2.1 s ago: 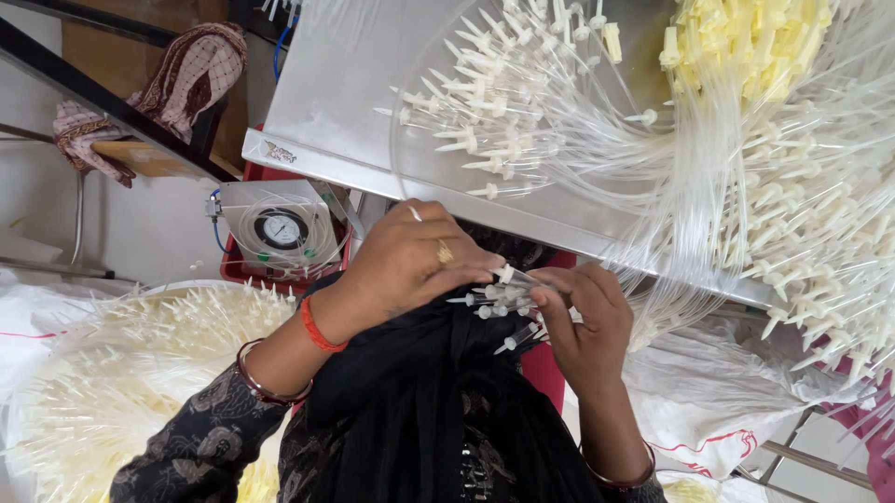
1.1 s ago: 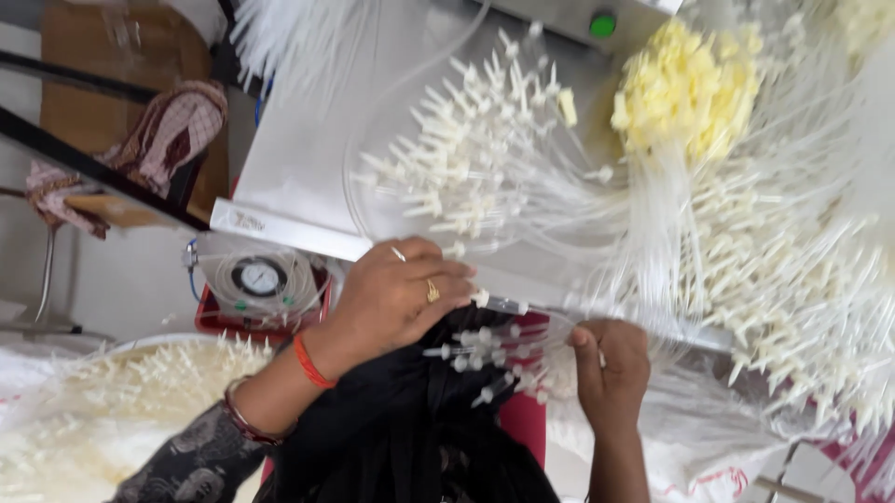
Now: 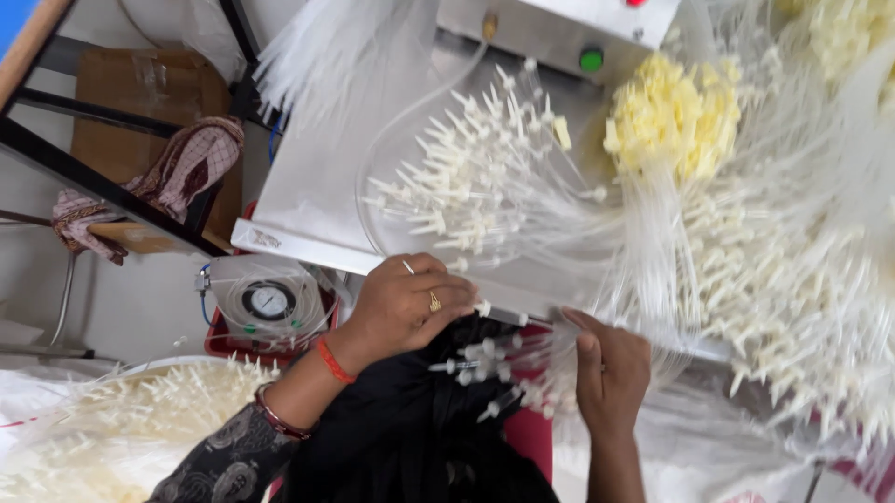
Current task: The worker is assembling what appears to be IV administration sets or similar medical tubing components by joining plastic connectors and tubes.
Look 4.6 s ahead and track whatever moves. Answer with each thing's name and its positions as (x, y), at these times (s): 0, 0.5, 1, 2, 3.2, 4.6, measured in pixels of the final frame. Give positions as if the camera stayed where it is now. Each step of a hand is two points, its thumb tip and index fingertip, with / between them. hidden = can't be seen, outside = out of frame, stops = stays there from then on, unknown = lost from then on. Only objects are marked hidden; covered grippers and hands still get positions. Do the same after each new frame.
clear air hose of the tester: (364, 156) (406, 157) (362, 158) (323, 143) (295, 142) (335, 162)
bundle of clear tubes with white spikes: (482, 179) (482, 179) (501, 166) (470, 178) (439, 182) (439, 182)
IV tube with spiked drip chamber: (505, 314) (513, 352) hidden hidden hidden hidden
IV tube with spiked drip chamber: hidden hidden hidden hidden (447, 231) (500, 313)
left hand: (468, 309)/(471, 302) (486, 354)/(460, 345) (519, 302)/(492, 281) (474, 256)/(485, 238) (379, 238)/(388, 224) (464, 308)/(464, 294)
right hand: (581, 330)/(573, 312) (574, 288)/(592, 249) (511, 222)/(550, 168) (572, 248)/(569, 207) (497, 227)/(504, 219) (565, 341)/(554, 314)

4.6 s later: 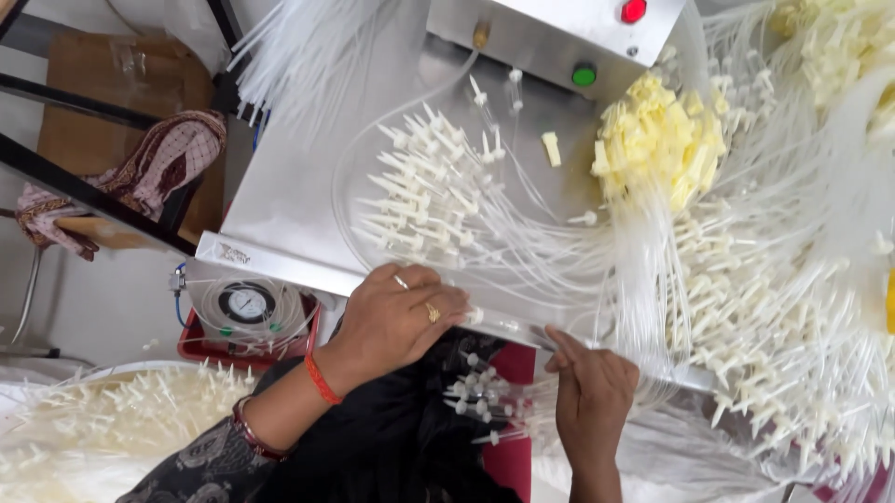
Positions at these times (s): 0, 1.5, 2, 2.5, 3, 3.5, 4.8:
clear air hose of the tester: (337, 165) (330, 176) (331, 182) (324, 165) (331, 165) (338, 157) (315, 190)
IV tube with spiked drip chamber: hidden (475, 308) (479, 331) (483, 314) (487, 316) (490, 321) hidden
left hand: (461, 316)/(462, 303) (431, 324)/(430, 292) (428, 324)/(432, 310) (438, 310)/(444, 298) (449, 314)/(451, 303) (449, 314)/(452, 304) (408, 311)/(412, 293)
right hand: (561, 353)/(551, 326) (481, 323)/(486, 299) (486, 340)/(494, 325) (563, 343)/(566, 353) (562, 351)/(556, 325) (603, 316)/(600, 307) (507, 335)/(521, 311)

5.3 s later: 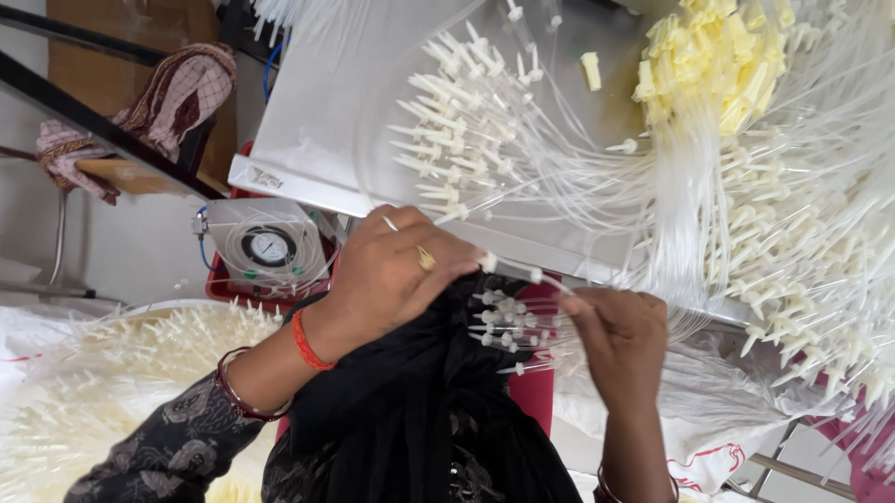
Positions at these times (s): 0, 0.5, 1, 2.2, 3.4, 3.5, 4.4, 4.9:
clear air hose of the tester: (358, 105) (358, 104) (357, 103) (353, 105) (367, 121) (370, 120) (355, 100) (362, 103)
IV tube with spiked drip chamber: (513, 270) (519, 276) (520, 271) (516, 276) (494, 268) (492, 269) (510, 272) (513, 270)
right hand: (561, 301)/(570, 297) (595, 307)/(586, 278) (589, 296)/(583, 273) (555, 294)/(552, 263) (493, 279)/(499, 256) (498, 273)/(496, 265) (557, 285)/(547, 261) (554, 283)/(546, 263)

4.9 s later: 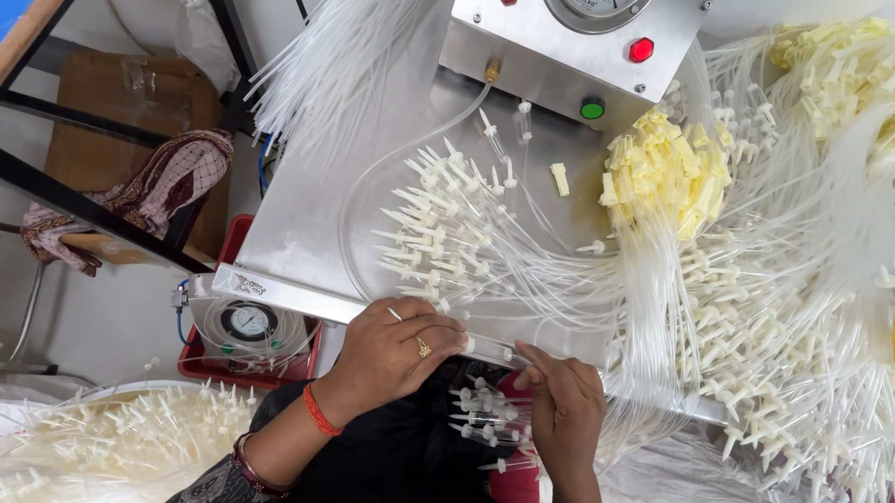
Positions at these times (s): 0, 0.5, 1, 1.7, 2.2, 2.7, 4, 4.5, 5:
clear air hose of the tester: (348, 193) (355, 201) (361, 218) (361, 232) (354, 231) (363, 229) (336, 219) (336, 219) (336, 204)
IV tube with spiked drip chamber: (488, 349) (496, 343) (501, 363) (505, 371) (505, 366) (512, 384) (461, 348) (479, 348) (471, 339)
left hand: (460, 350)/(458, 339) (466, 343)/(463, 331) (476, 361)/(480, 347) (479, 366)/(485, 361) (478, 358)/(484, 348) (483, 380)/(497, 377) (418, 352)/(417, 348) (445, 343)/(447, 337) (441, 334)/(440, 331)
right hand: (529, 363)/(521, 342) (523, 361)/(503, 333) (479, 373)/(498, 351) (490, 391)/(503, 360) (494, 377)/(513, 360) (505, 406)/(512, 380) (484, 357)/(496, 338) (513, 340)/(508, 308) (513, 344)/(510, 329)

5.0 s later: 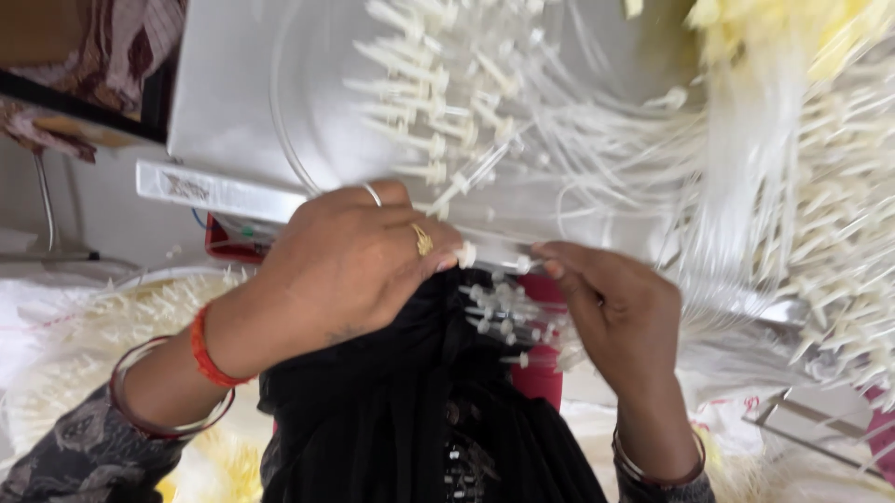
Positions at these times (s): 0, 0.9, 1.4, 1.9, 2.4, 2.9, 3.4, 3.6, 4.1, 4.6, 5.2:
clear air hose of the tester: (275, 63) (285, 62) (288, 79) (297, 80) (313, 94) (344, 90) (320, 88) (333, 87) (315, 74) (337, 81) (322, 83)
IV tube with spiked drip chamber: (495, 258) (514, 269) (511, 252) (515, 237) (540, 279) (550, 320) (535, 283) (553, 306) (546, 251) (564, 245) (559, 273)
left hand: (453, 256)/(451, 250) (475, 263)/(474, 264) (477, 255)/(475, 245) (485, 230)/(478, 208) (497, 273)/(510, 276) (512, 305)/(534, 321) (487, 266)/(467, 264) (518, 298)/(488, 294) (513, 263)/(522, 234) (531, 235)/(518, 225) (502, 273)/(510, 249)
right hand: (551, 262)/(547, 243) (558, 300)/(530, 243) (498, 251)/(522, 255) (504, 239)/(524, 245) (535, 287)/(535, 269) (561, 326)/(551, 331) (513, 292)/(534, 271) (551, 318)/(542, 298) (536, 252)/(537, 243) (550, 250)/(544, 237) (571, 271)/(573, 252)

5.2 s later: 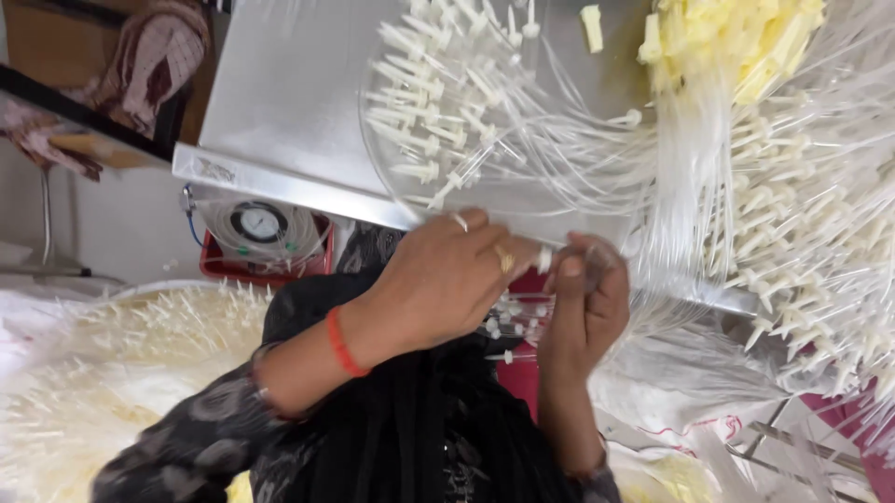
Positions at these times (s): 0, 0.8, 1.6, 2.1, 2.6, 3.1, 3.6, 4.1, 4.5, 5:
clear air hose of the tester: (364, 98) (393, 69) (388, 107) stops
IV tube with spiked drip chamber: (562, 260) (631, 405) (688, 295) (630, 330) (649, 371) outside (651, 479) (649, 402) (648, 342) (665, 334)
left hand: (514, 259)/(521, 238) (521, 324)/(546, 288) (634, 315)/(614, 300) (596, 301)/(656, 287) (665, 280)/(710, 286) (665, 281)/(704, 284) (668, 271)/(704, 278) (640, 348)/(648, 339) (609, 382)/(639, 393) (674, 221)/(733, 209)
right hand: (572, 260)/(573, 243) (607, 395)/(607, 390) (692, 280)/(661, 273) (641, 311)/(618, 318) (651, 364)/(637, 364) outside unknown

